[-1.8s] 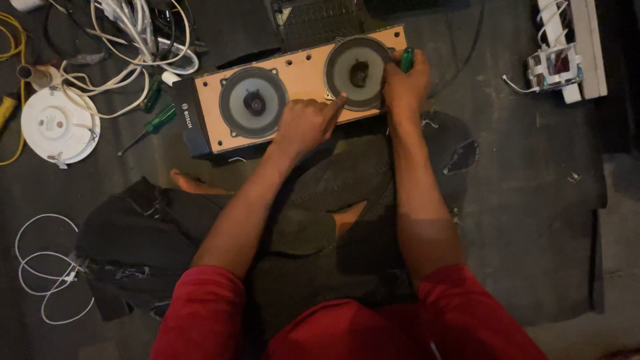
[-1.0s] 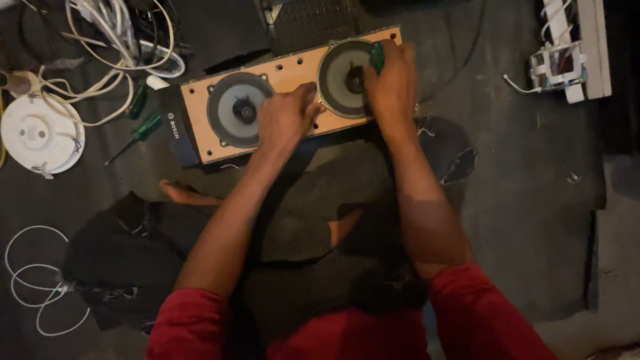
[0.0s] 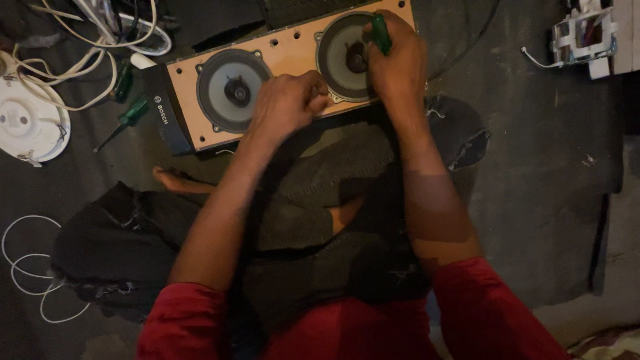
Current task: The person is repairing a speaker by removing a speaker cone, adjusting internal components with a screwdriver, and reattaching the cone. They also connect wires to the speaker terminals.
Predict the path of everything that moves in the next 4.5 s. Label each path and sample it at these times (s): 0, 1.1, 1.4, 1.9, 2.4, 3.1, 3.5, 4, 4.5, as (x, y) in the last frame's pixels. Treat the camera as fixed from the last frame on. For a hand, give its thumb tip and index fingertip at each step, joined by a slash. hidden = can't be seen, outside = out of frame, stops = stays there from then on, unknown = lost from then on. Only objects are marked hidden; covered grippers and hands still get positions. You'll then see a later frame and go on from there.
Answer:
green-handled screwdriver: (381, 34) (377, 38) (374, 40) (374, 41) (371, 40) (370, 41) (367, 41) (370, 39) (371, 37)
left hand: (328, 100)/(318, 92) (331, 103)/(316, 87) (332, 103)/(317, 88) (326, 100)/(318, 83) (326, 99)/(315, 81) (334, 106)/(311, 46) stops
right hand: (373, 41)/(375, 12) (370, 44)/(372, 20) (370, 46)/(372, 27) (373, 46)/(379, 16) (374, 55)/(377, 26) (372, 53)/(373, 31) (370, 55)/(372, 36) (370, 47)/(375, 27) (370, 50)/(369, 35)

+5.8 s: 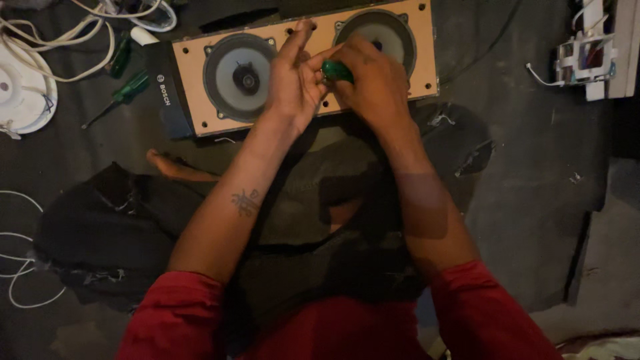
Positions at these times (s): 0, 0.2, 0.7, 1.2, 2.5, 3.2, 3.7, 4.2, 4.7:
green-handled screwdriver: (337, 71) (335, 68) (388, 10) (379, 9) (353, 24) (350, 17) (363, 23) (357, 24) (371, 23)
left hand: (299, 21)/(318, 14) (299, 24)/(317, 17) (321, 46)/(330, 46) (340, 82)/(337, 48) (339, 83)/(337, 47) (337, 84)/(337, 45) (340, 83)/(337, 44) (350, 87)/(335, 47) (328, 64)/(330, 42)
right hand: (336, 80)/(335, 60) (332, 76)/(333, 55) (362, 34)/(373, 20) (355, 20)/(364, 13) (344, 29)/(353, 15) (344, 22)/(355, 8) (354, 29)/(364, 8) (355, 33)/(362, 16) (363, 30)/(373, 11)

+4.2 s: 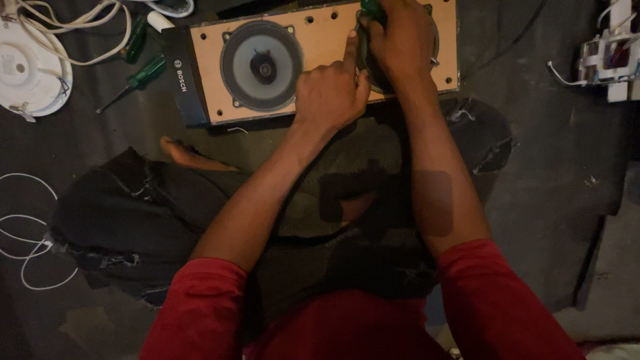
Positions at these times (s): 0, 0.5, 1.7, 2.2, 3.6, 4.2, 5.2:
green-handled screwdriver: (372, 10) (387, 10) (390, 4) (370, 6) outside outside outside
left hand: (362, 76)/(349, 33) (342, 51)/(344, 28) (346, 63)/(347, 29) (346, 60)/(347, 26) (351, 56)/(352, 15) (351, 57)/(348, 16) (350, 58)/(351, 9)
right hand: (370, 19)/(377, 2) (378, 17)/outside (378, 3)/outside (361, 8)/outside outside outside outside

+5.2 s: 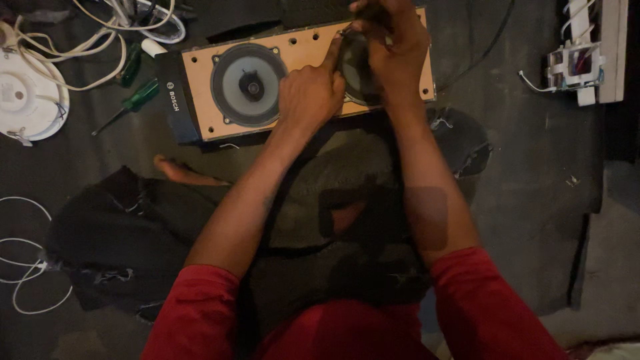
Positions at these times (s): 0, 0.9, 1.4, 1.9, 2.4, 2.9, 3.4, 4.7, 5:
green-handled screwdriver: (368, 15) (352, 11) (358, 15) (367, 20) (378, 27) (376, 20) (367, 30) (372, 30) (370, 17)
left hand: (337, 75)/(337, 32) (337, 74)/(336, 33) (338, 74)/(336, 34) (340, 78)/(337, 37) (347, 86)/(344, 43) (341, 87)/(339, 46) (350, 84)/(340, 57) (362, 39)/(359, 17) (352, 29)/(360, 11)
right hand: (369, 19)/outside outside unknown

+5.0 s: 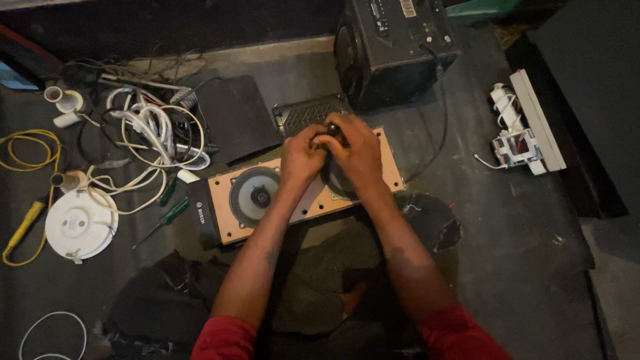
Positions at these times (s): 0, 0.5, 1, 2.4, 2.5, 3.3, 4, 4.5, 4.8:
green-handled screwdriver: (333, 131) (338, 133) (327, 143) (330, 131) (335, 130) (333, 125) (332, 124) (330, 130) (335, 130)
left hand: (324, 140)/(327, 130) (324, 146)/(328, 132) (322, 148)/(327, 136) (321, 146)/(323, 138) (320, 147)/(323, 137) (318, 138)/(315, 116) (324, 137)/(322, 128) stops
right hand: (321, 137)/(330, 118) (319, 141)/(342, 124) (332, 143)/(323, 129) (327, 133)/(324, 98) (333, 138)/(323, 108) (322, 135)/(331, 111) (330, 134)/(325, 95) (323, 139)/(316, 105) (327, 128)/(330, 121)

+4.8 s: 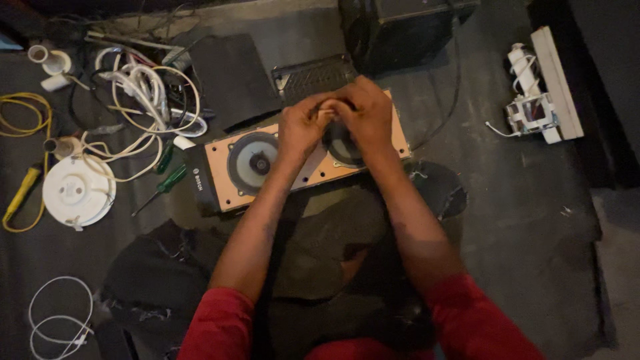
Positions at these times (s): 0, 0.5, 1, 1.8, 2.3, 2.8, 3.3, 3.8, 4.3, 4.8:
green-handled screwdriver: (337, 102) (335, 99) (332, 104) (332, 103) (339, 93) (339, 96) (332, 100) (323, 111) (327, 107) (315, 129)
left hand: (327, 113)/(328, 99) (323, 109)/(325, 97) (322, 111)/(326, 101) (327, 106)/(333, 97) (331, 116)/(325, 92) (316, 101)/(318, 90) (281, 88)/(307, 85) (290, 87)/(312, 84) (294, 95)/(310, 89) (294, 108)/(312, 106)
right hand: (328, 99)/(331, 91) (329, 103)/(325, 81) (338, 110)/(314, 86) (342, 106)/(317, 81) (326, 99)/(340, 96) (323, 100)/(335, 86) (324, 112)/(327, 94) (319, 119)/(320, 110) (320, 117)/(322, 100) (311, 144)/(311, 123)

